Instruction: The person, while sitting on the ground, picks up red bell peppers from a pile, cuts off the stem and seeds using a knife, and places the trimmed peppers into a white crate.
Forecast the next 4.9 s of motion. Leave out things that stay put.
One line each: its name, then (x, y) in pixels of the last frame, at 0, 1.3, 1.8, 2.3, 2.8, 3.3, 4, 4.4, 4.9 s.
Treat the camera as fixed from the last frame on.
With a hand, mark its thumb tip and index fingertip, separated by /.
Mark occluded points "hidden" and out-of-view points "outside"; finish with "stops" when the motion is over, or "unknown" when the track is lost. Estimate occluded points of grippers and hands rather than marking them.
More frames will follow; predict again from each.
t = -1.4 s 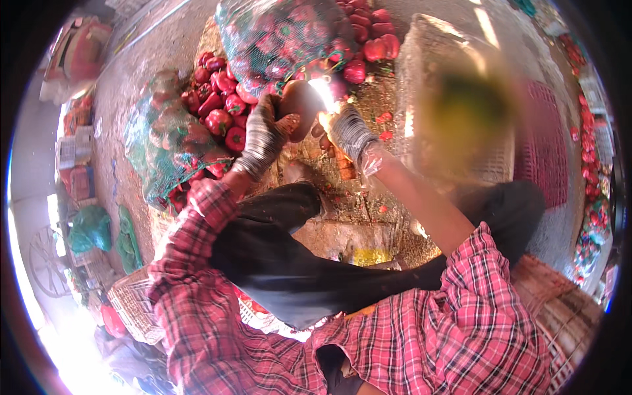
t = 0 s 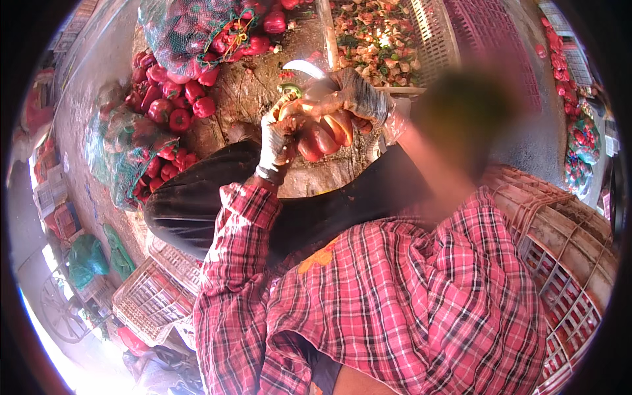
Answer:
curved knife with wooden handle: (331, 85) (328, 85) (315, 82) (317, 77) (352, 63) (379, 66) (326, 74) (302, 63) (339, 62)
orange-red bell pepper: (316, 126) (311, 113) (315, 117) (324, 117) (317, 108) (315, 79) (305, 110) (133, 223) hidden
left hand: (303, 115)/(305, 101) (302, 105)/(294, 87) (306, 107)/(296, 92) (313, 105)/(313, 97) (300, 93)/(298, 80) (267, 87)/(277, 82) (281, 97)/(289, 80) (133, 234)/(132, 225) (212, 361)/(217, 360)
right hand: (315, 107)/(313, 102) (318, 95)/(307, 89) (307, 92)/(315, 94) (307, 88)/(322, 87) (330, 64)/(328, 64) (354, 62)/(359, 47) (313, 84)/(311, 78) (283, 65)/(289, 69) (317, 60)/(319, 66)

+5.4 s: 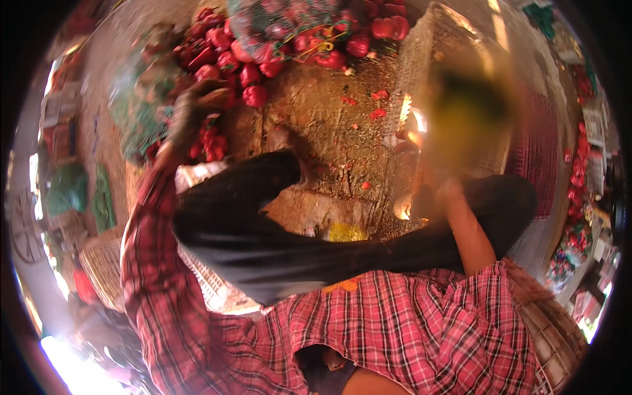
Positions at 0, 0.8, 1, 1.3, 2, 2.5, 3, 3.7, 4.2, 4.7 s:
curved knife with wooden handle: (421, 133) (431, 155) (412, 130) (393, 126) (406, 140) (419, 153) (407, 155) (400, 153) (395, 152) (413, 152)
red bell pepper: (331, 58) (342, 88) (334, 86) (368, 118) (363, 138) (390, 169) (386, 184) (372, 152) (375, 162) (380, 166)
left hand: (225, 92)/(227, 85) (335, 86)/(328, 80) (328, 86)/(329, 85) (369, 125)/(357, 98) (359, 140)/(353, 124) (374, 166)/(369, 139) (366, 179)/(365, 153) (374, 165)/(356, 135) (372, 176)/(363, 146) (369, 161)/(365, 144)
right hand: (411, 131)/(402, 134) (422, 152)/(415, 149) (407, 131)/(403, 128) (386, 130)/(388, 127) (390, 143)/(388, 126) (414, 155)/(391, 133) (385, 184)/(384, 154) (396, 136)/(396, 127) (404, 150)/(384, 151) (406, 135)/(400, 140)

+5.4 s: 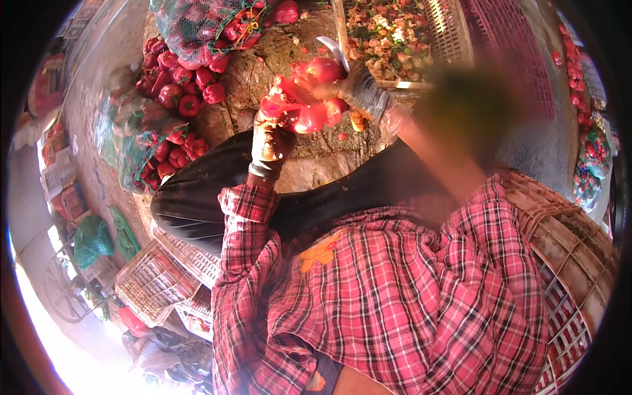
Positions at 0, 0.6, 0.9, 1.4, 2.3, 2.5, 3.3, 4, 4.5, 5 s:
curved knife with wooden handle: (347, 73) (227, 123) (146, 179) (190, 120) (242, 71) (239, 53) (317, 66) (325, 77) (341, 66) (312, 91)
red bell pepper: (306, 96) (163, 174) (110, 190) hidden hidden hidden hidden hidden hidden hidden
red bell pepper: hidden hidden hidden hidden (211, 89) (202, 61) (273, 70) (297, 94) (286, 91) (298, 107)
left hand: (284, 110)/(288, 95) (163, 178)/(175, 148) (138, 288)/(135, 273) (150, 184)/(151, 179) (202, 97)/(212, 94) (197, 70)/(198, 59) (265, 84)/(276, 79) (277, 90)/(292, 76) (270, 89)/(273, 80) (289, 92)/(291, 88)
right hand: (313, 92)/(314, 67) (340, 41)/(329, 32) (111, 170)/(119, 166) (204, 64)/(225, 57) (230, 79)/(230, 77) (225, 59)/(225, 53) (298, 82)/(305, 72) (300, 87)/(295, 87) (319, 75)/(321, 66) (307, 109)/(312, 100)

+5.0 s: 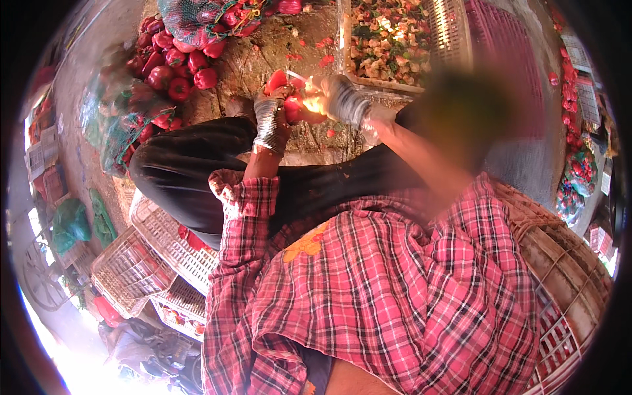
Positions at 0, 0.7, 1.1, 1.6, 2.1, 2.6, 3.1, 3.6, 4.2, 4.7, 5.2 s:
curved knife with wooden handle: (310, 84) (340, 63) (364, 65) (270, 41) (341, 36) (397, 42) (353, 72) (317, 100) (358, 75) (364, 61) (348, 72)
red bell pepper: (294, 99) (311, 82) (347, 92) (246, 94) hidden hidden hidden hidden hidden hidden hidden
red bell pepper with green stem: hidden hidden hidden hidden hidden hidden (200, 66) (250, 55) (310, 103) (310, 111) (300, 63)
left hand: (287, 83)/(289, 79) (295, 77)/(298, 72) (355, 108)/(343, 77) (214, 97)/(233, 81) (125, 178)/(120, 170) (195, 43)/(184, 31) (206, 73)/(183, 62) (241, 63)/(224, 46) (298, 109)/(294, 67) (285, 124)/(279, 84) (309, 95)/(287, 42)
right hand: (303, 101)/(309, 93) (331, 61)/(338, 54) (340, 59)/(335, 54) (249, 45)/(261, 58) (366, 20)/(364, 18) (381, 25)/(383, 27) (313, 37)/(309, 29) (312, 108)/(317, 101) (324, 97)/(318, 84) (352, 92)/(324, 95) (332, 64)/(318, 65)

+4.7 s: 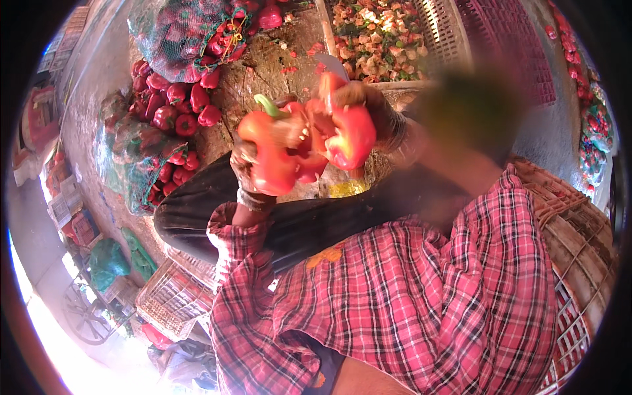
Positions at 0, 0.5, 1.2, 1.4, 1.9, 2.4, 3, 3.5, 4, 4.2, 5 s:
curved knife with wooden handle: (341, 79) (332, 88) (314, 88) (339, 38) (412, 79) (425, 71) (424, 73) (267, 67) (273, 103) (317, 108) (324, 96)
red bell pepper with green stem: (304, 136) (285, 91) (299, 127) (238, 129) (212, 273) hidden hidden hidden hidden hidden hidden
large dark red bell pepper: (165, 117) (165, 117) (165, 117) (165, 117) (165, 117) (165, 117) (192, 117) (205, 97) (215, 88) (248, 97) (298, 119)
left hand: (285, 151)/(272, 112) (300, 120)/(266, 74) (308, 136)/(295, 104) (220, 135)/(211, 116) (212, 260)/(202, 259) (150, 126)/(151, 127) (181, 114)/(182, 116) (201, 105)/(184, 97) (219, 94)/(192, 80) (236, 103)/(229, 97) (290, 121)/(283, 110)
right hand: (335, 115)/(311, 120) (314, 85)/(304, 87) (298, 82)/(297, 95) (320, 27)/(311, 29) (369, 28)/(377, 27) (408, 65)/(406, 61) (418, 60)/(417, 61) (266, 70)/(272, 55) (264, 96)/(265, 85) (305, 119)/(314, 110) (304, 121)/(303, 113)

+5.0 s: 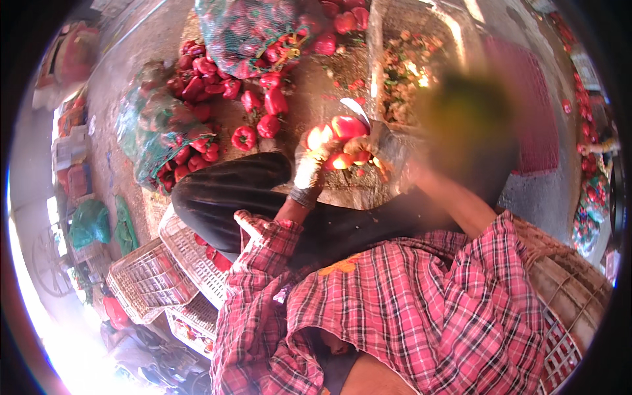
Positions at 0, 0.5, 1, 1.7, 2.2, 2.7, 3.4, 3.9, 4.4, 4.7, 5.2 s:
curved knife with wooden handle: (368, 126) (388, 126) (350, 135) (346, 133) (348, 140) (359, 120) (443, 110) (439, 112) (434, 115) (431, 118) (379, 86)
large dark red bell pepper: (338, 141) (343, 126) (339, 137) (331, 141) (328, 142) (310, 135) hidden hidden hidden hidden hidden
elongated red bell pepper: (193, 88) (193, 88) (193, 88) (193, 88) (193, 88) (193, 88) (193, 88) (193, 88) (195, 92) (207, 77) (353, 79)
left hand: (335, 138)/(329, 128) (304, 121)/(323, 112) (319, 126)/(329, 126) (326, 130)/(338, 135) (312, 122)/(328, 120) (282, 111)/(304, 107) (171, 211)/(161, 208) (182, 84)/(171, 85) (188, 90)/(181, 93) (206, 87)/(209, 86) (352, 87)/(345, 76)
right hand: (347, 142)/(345, 136) (382, 109)/(370, 111) (343, 154)/(349, 142) (336, 161)/(344, 155) (332, 159)/(340, 150) (344, 117)/(338, 121) (420, 78)/(422, 83) (419, 99)/(419, 103) (420, 102)/(422, 105) (423, 96)/(423, 99) (370, 85)/(371, 85)

